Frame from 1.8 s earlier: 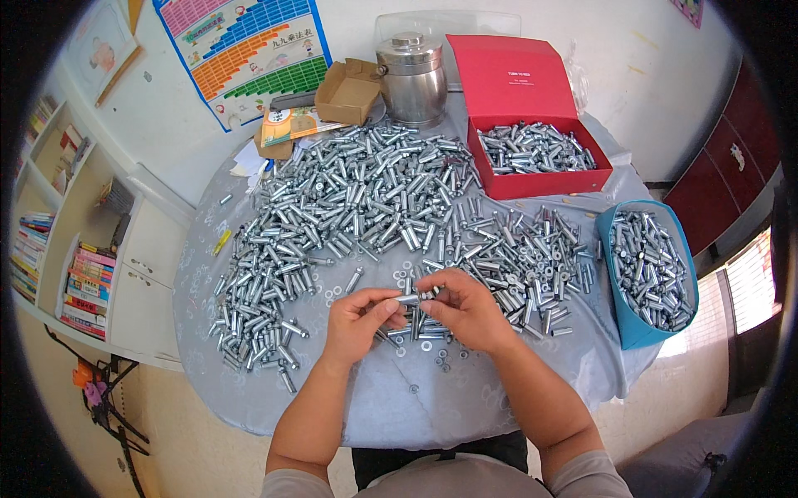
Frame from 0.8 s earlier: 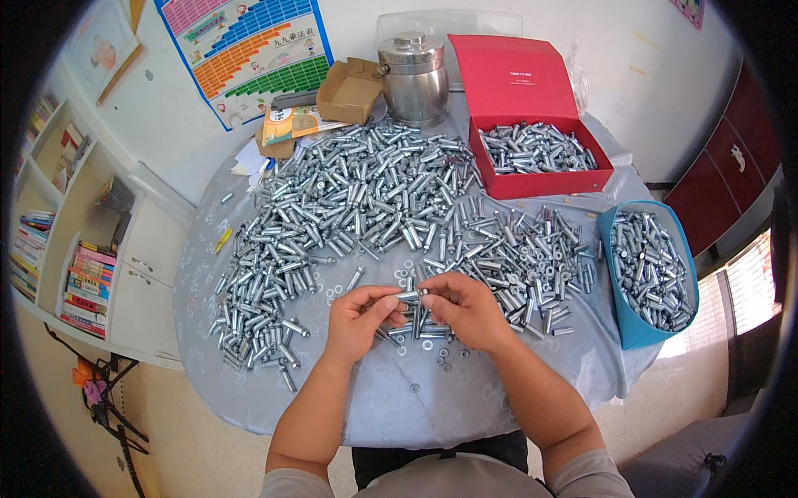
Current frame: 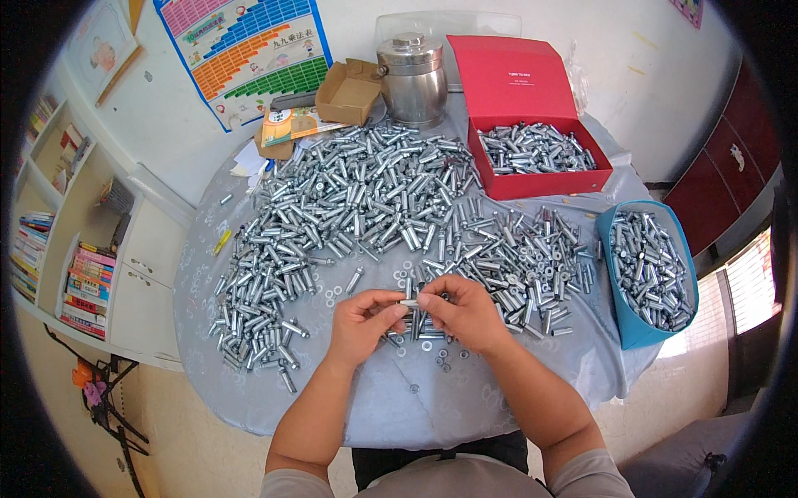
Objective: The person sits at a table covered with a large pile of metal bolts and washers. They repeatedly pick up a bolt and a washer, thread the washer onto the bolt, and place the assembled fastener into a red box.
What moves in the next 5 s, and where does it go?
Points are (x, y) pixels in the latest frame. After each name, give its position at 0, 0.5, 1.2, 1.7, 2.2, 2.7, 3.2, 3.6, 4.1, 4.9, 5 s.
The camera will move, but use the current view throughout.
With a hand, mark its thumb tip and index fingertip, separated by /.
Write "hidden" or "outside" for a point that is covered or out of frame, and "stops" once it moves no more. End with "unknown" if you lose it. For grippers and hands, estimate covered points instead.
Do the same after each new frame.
silver sleeve anchor bolt: (410, 303) (480, 250) hidden hidden hidden hidden hidden hidden hidden hidden hidden
silver sleeve anchor bolt: (354, 280) (354, 280) (406, 300) (408, 301) (409, 299) (408, 298) (407, 297) (405, 295) (414, 303) (479, 249) hidden
left hand: (399, 308)/(403, 297) (389, 302)/(387, 288) (393, 309)/(393, 295) (392, 305)/(396, 298) (392, 303)/(395, 295) (392, 302)/(396, 295) (390, 301)/(395, 295) (390, 300)/(393, 292) (404, 312)/(403, 298) (366, 288)/(365, 282) (360, 288)/(361, 284)
right hand: (423, 299)/(423, 300) (494, 253)/(487, 252) (424, 296)/(430, 303) (424, 305)/(423, 292) (424, 298)/(422, 287) (429, 291)/(423, 285) (428, 293)/(424, 287) (442, 278)/(437, 280) (425, 300)/(424, 298) (488, 259)/(492, 248) (484, 260)/(488, 251)

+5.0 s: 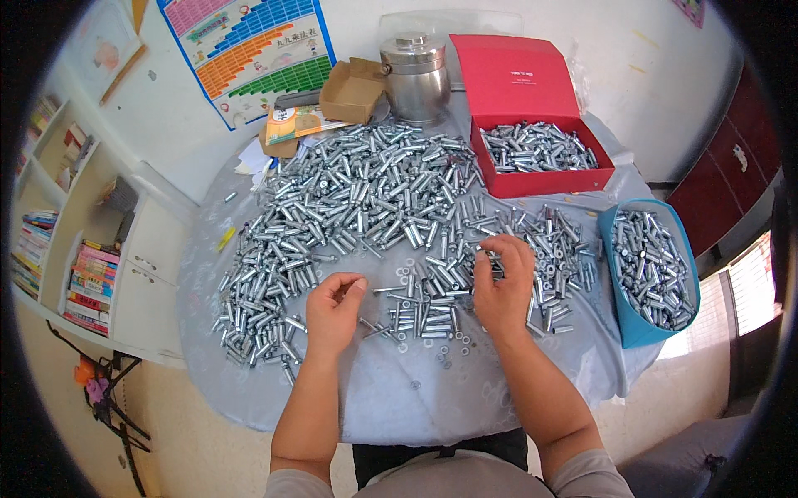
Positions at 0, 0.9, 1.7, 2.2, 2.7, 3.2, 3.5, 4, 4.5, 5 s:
silver sleeve anchor bolt: (324, 258) hidden (415, 288) (419, 288) (416, 287) (418, 289) (417, 292) (415, 289) (398, 286) (418, 292)
left hand: (363, 284)/(363, 281) (333, 267)/(340, 260) (410, 298)/(417, 280) (413, 297)/(415, 285) (402, 295)/(408, 288) (403, 295)/(409, 290) (402, 295)/(408, 290) (400, 291)/(407, 289) (385, 284)/(392, 289) (409, 300)/(413, 285)
right hand: (485, 257)/(489, 248) (463, 268)/(465, 262) (432, 285)/(439, 290) (437, 288)/(436, 289) (435, 293)/(433, 281) (433, 292)/(429, 280) (433, 295)/(430, 286) (433, 288)/(430, 282) (437, 290)/(438, 274) (432, 289)/(431, 285)

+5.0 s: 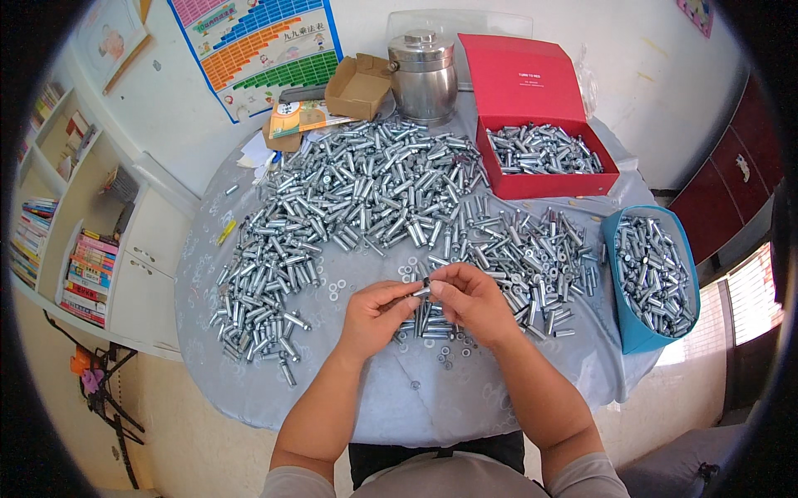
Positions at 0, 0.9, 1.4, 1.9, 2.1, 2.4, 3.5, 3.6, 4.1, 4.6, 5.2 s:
silver sleeve anchor bolt: (421, 291) (495, 248) hidden hidden hidden hidden hidden hidden hidden hidden hidden
silver sleeve anchor bolt: hidden hidden hidden hidden hidden (373, 255) (424, 280) (423, 281) (424, 282) (417, 278) (423, 282)
left hand: (412, 300)/(416, 284) (380, 275)/(383, 268) (397, 243)/(383, 214) (394, 254)/(378, 243) (391, 259)/(375, 253) (381, 261)/(368, 254) (407, 283)/(414, 275) (409, 283)/(416, 276) (408, 283)/(415, 277) (401, 277)/(407, 272) (404, 286)/(412, 276)
right hand: (435, 289)/(434, 285) (496, 259)/(498, 247) (477, 266)/(481, 256) (472, 268)/(475, 259) (471, 268)/(474, 260) (470, 268)/(473, 261) (440, 284)/(440, 274) (440, 287)/(439, 277) (441, 282)/(440, 275) (440, 283)/(436, 276) (440, 291)/(438, 287)

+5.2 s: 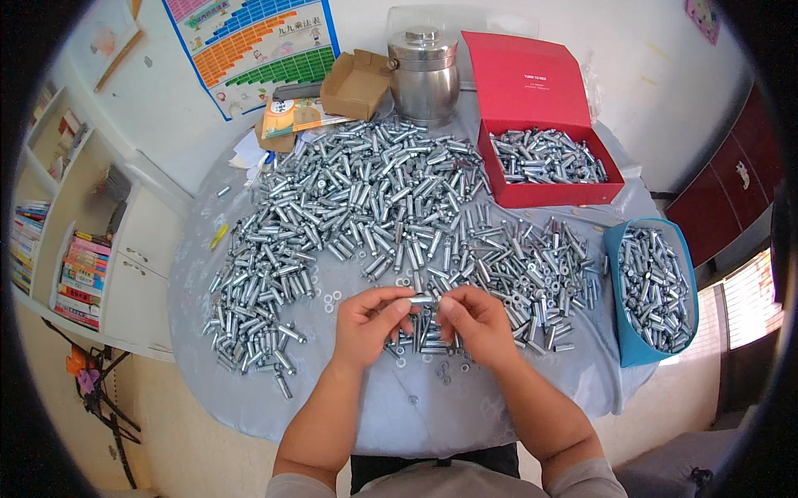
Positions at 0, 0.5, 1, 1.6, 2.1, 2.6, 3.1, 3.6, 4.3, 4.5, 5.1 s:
silver sleeve anchor bolt: (423, 299) (429, 323) (425, 303) (429, 300) (419, 305) (420, 299) (431, 308) stops
left hand: (403, 304)/(411, 292) (413, 334)/(419, 318) (409, 306)/(415, 298) (411, 301)/(419, 294) (400, 291)/(408, 315) (398, 299)/(407, 292) (422, 314)/(425, 300) (409, 306)/(413, 296) (419, 312)/(420, 299) (422, 314)/(422, 300) (419, 308)/(417, 299)
right hand: (440, 308)/(437, 303) (448, 328)/(447, 314) (444, 305)/(438, 296) (444, 305)/(441, 296) (437, 314)/(436, 294) (451, 303)/(446, 289) (443, 302)/(439, 302) (450, 300)/(436, 297) (450, 299)/(449, 314) (450, 296)/(446, 314) (447, 295)/(442, 299)

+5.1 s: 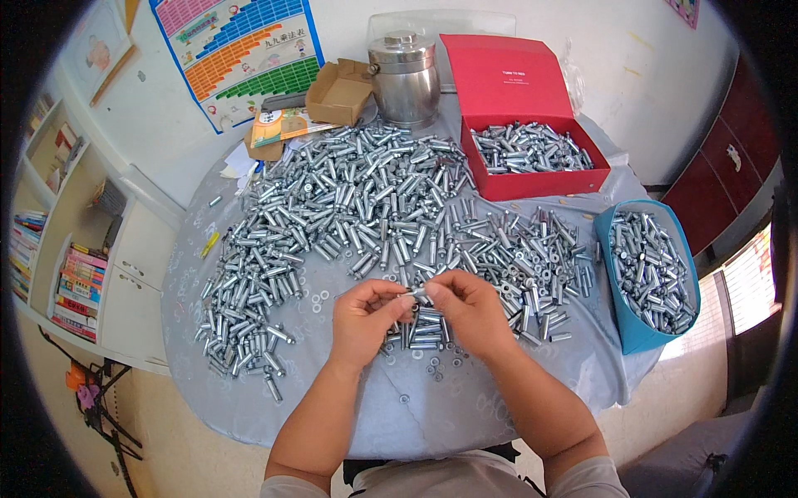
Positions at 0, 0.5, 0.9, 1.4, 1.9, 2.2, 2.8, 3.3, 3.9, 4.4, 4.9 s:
silver sleeve anchor bolt: hidden hidden hidden hidden (398, 286) (420, 295) (415, 293) stops
left hand: (406, 300)/(403, 291) (406, 301)/(407, 293) (357, 277)/(353, 266) (358, 280)/(348, 268) (397, 288)/(401, 264) (417, 309)/(410, 258) (408, 305)/(407, 289) (402, 299)/(405, 287) (405, 298)/(408, 289) (403, 296)/(407, 289) (400, 293)/(405, 287)
right hand: (433, 285)/(429, 291) (440, 286)/(441, 288) (472, 273)/(472, 260) (462, 276)/(466, 255) (461, 273)/(459, 259) (434, 291)/(436, 290) (434, 290)/(436, 296) (434, 290)/(430, 282) stops

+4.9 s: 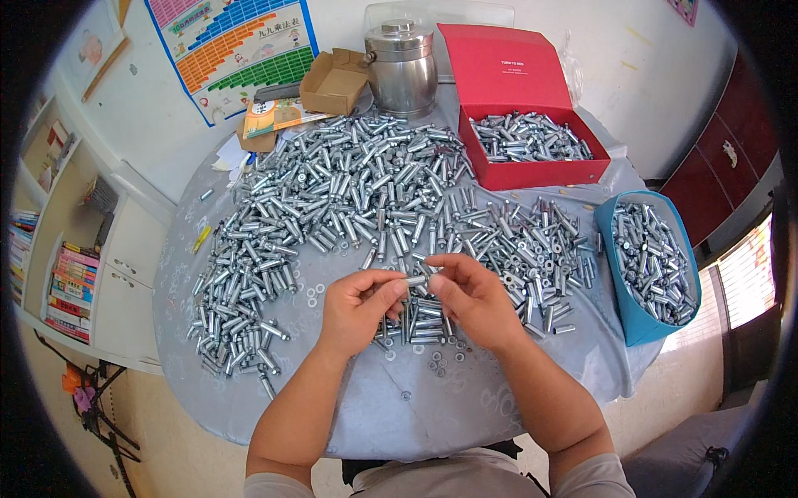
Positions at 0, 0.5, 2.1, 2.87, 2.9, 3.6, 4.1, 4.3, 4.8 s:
silver sleeve anchor bolt: (416, 280) (408, 285) (412, 283) (440, 273) (438, 275) hidden hidden hidden hidden
left hand: (400, 285)/(405, 279) (389, 272)/(393, 301) (392, 271)/(398, 299) (389, 271)/(393, 293) (392, 273)/(396, 295) (349, 283)/(346, 278) (390, 293)/(389, 282) (400, 297)/(402, 282) (395, 286)/(399, 278)
right hand: (434, 280)/(429, 275) (431, 296)/(428, 278) (435, 282)/(432, 278) (446, 273)/(438, 270) (443, 274)/(435, 272) (494, 251)/(498, 230) (445, 273)/(446, 271) (430, 283)/(435, 291) (434, 276)/(428, 282)

